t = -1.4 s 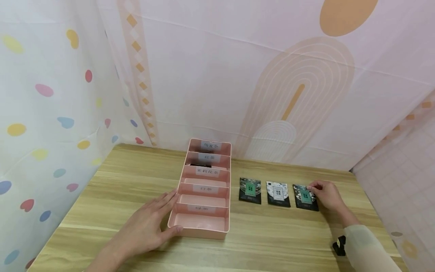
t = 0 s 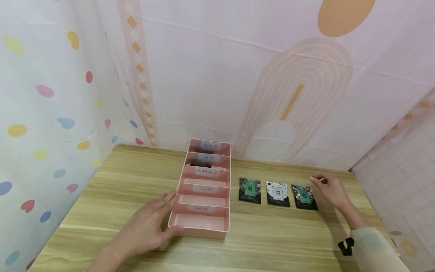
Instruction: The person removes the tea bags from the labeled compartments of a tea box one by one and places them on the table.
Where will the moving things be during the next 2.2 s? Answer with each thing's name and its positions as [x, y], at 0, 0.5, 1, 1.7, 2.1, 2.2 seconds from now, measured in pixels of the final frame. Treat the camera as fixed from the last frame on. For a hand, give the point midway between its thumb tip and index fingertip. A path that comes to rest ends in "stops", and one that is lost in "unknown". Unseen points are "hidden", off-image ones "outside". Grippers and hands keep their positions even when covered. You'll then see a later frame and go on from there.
right hand: [299, 176] [295, 170] [283, 167] [254, 167] [237, 166] [235, 166]

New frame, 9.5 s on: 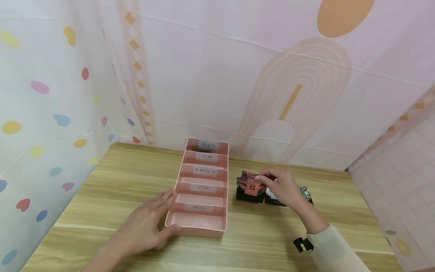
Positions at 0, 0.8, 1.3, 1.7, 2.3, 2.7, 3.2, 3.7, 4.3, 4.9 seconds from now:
red and black tea bag: [252, 187] [251, 204] [249, 212] [247, 218] [246, 222] stops
right hand: [246, 178] [244, 194] [242, 201] [240, 205] [238, 208] [238, 207] [237, 206] [239, 190] [234, 171] [224, 160]

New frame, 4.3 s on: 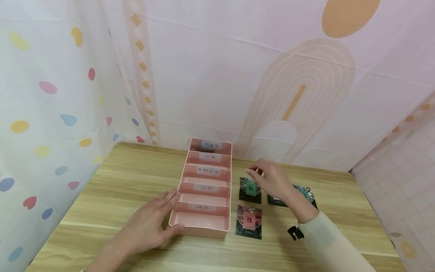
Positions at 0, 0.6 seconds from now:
right hand: [237, 172] [227, 160]

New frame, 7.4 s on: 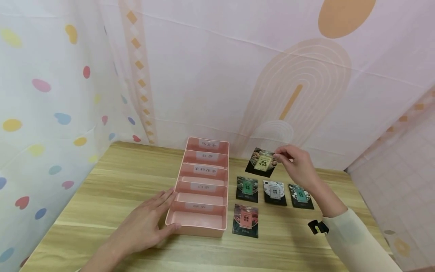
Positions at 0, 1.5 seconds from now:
yellow and black tea bag: [262, 162] [281, 211]
right hand: [264, 156] [277, 200]

